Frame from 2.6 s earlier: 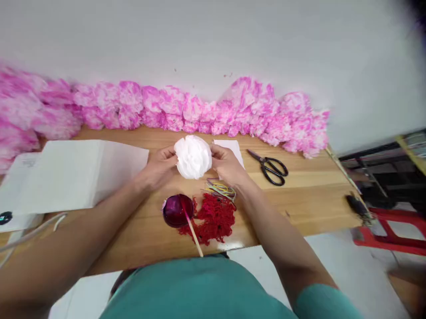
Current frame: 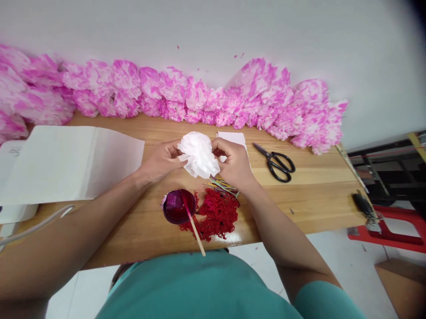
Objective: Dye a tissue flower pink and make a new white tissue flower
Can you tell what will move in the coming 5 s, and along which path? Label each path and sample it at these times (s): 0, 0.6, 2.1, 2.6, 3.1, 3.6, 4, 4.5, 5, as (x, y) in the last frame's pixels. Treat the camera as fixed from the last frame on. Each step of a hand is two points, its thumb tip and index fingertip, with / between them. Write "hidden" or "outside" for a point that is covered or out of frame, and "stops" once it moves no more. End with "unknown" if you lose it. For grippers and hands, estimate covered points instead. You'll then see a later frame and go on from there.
white tissue flower: (198, 154) (194, 157) (189, 146) (189, 145) (189, 144) (190, 149) stops
left hand: (201, 163)/(198, 154) (203, 169)/(200, 153) (196, 155)/(187, 146) (194, 150)/(187, 145) (195, 152)/(187, 144) (196, 154)/(188, 148) (196, 152)/(189, 141) (199, 157)/(192, 147) (199, 155)/(192, 147)
right hand: (207, 156)/(211, 161) (207, 155)/(206, 162) (200, 155)/(197, 160) (207, 149)/(202, 150) (206, 149)/(201, 148) (202, 153)/(199, 154) (201, 158)/(197, 150) (205, 147)/(203, 150) (199, 155)/(199, 145)

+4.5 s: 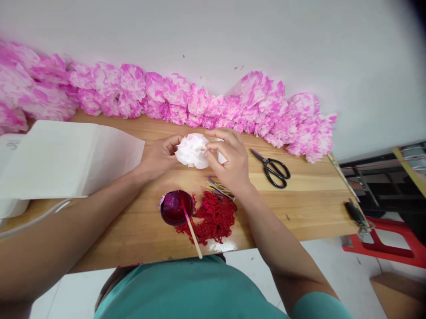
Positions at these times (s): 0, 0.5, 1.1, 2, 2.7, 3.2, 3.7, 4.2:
left hand: (199, 158)/(192, 149) (199, 156)/(192, 149) (200, 158)/(191, 151) (194, 152)/(192, 139) stops
right hand: (205, 149)/(203, 152) (199, 157)/(199, 147) (203, 154)/(203, 152) (216, 148)/(211, 145) (201, 151)/(202, 152) (213, 145)/(209, 144) (204, 151)/(203, 152) (210, 148)/(208, 146)

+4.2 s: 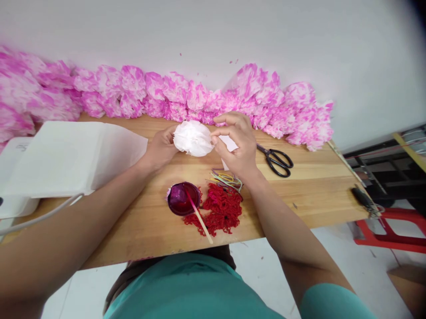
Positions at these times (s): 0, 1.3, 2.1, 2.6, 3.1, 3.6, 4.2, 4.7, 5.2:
left hand: (197, 143)/(194, 133) (202, 151)/(199, 142) (200, 152)/(197, 145) (197, 151)/(195, 145) (199, 148)/(194, 141) (199, 144)/(194, 141) (198, 147)/(199, 140) (194, 143)/(192, 136) (192, 141)/(192, 132)
right hand: (212, 138)/(210, 136) (202, 140)/(206, 147) (204, 137)/(201, 140) (202, 146)/(200, 146) (203, 144)/(203, 147) (201, 143)/(204, 147) (209, 148)/(206, 149) (213, 137)/(203, 132) (212, 155)/(203, 157)

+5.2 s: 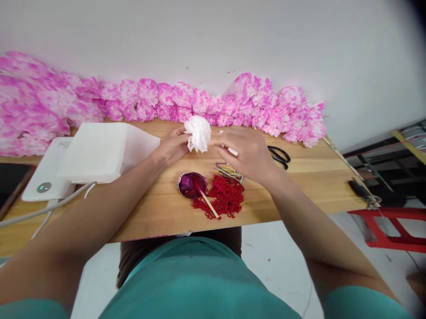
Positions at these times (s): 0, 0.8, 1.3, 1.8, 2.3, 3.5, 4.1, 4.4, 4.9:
dye-stained wooden stick: (206, 199) (207, 184) (217, 161) (232, 122) (233, 122) (230, 123) stops
right hand: (216, 146)/(209, 149) (209, 181)/(205, 184) (222, 149)/(217, 157) (257, 106)/(244, 117) (255, 114)/(244, 121) (259, 112)/(242, 120) (254, 115)/(241, 120) (249, 118)/(239, 121) (251, 118)/(240, 120)

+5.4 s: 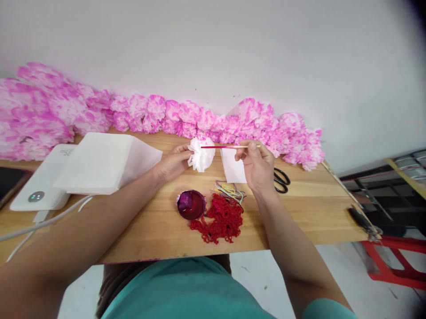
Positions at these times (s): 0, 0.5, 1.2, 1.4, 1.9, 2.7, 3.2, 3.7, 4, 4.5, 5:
dye-stained wooden stick: (230, 147) (231, 155) (224, 176) (229, 160) (228, 149) (228, 157) (226, 156) (227, 162) (217, 190) (219, 179) (232, 148)
right hand: (251, 142)/(241, 146) (254, 145)/(242, 152) (241, 158)/(229, 171) (254, 143)/(241, 154) (252, 143)/(239, 148) (250, 147)/(238, 151) (245, 148)/(235, 153) (244, 149)/(233, 156) (227, 179)/(217, 191) (227, 163)/(221, 176) (256, 140)/(244, 146)

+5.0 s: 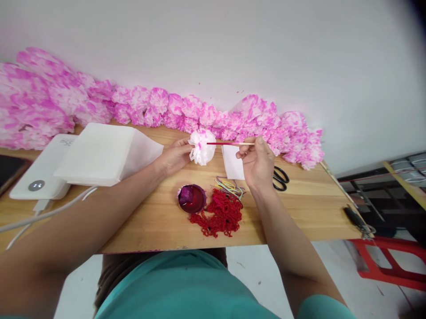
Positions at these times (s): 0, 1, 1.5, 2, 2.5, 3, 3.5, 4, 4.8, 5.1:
dye-stained wooden stick: (234, 144) (234, 148) (233, 150) (232, 152) (229, 161) (215, 185) (230, 161) (228, 152) (229, 158) (230, 163)
right hand: (259, 136)/(246, 141) (256, 137)/(245, 145) (254, 137)/(243, 147) (250, 137)/(241, 148) (247, 145)/(236, 155) (219, 178)/(214, 188) (254, 144)/(239, 156) (251, 144)/(238, 150) (248, 144)/(236, 152) (250, 147)/(236, 158)

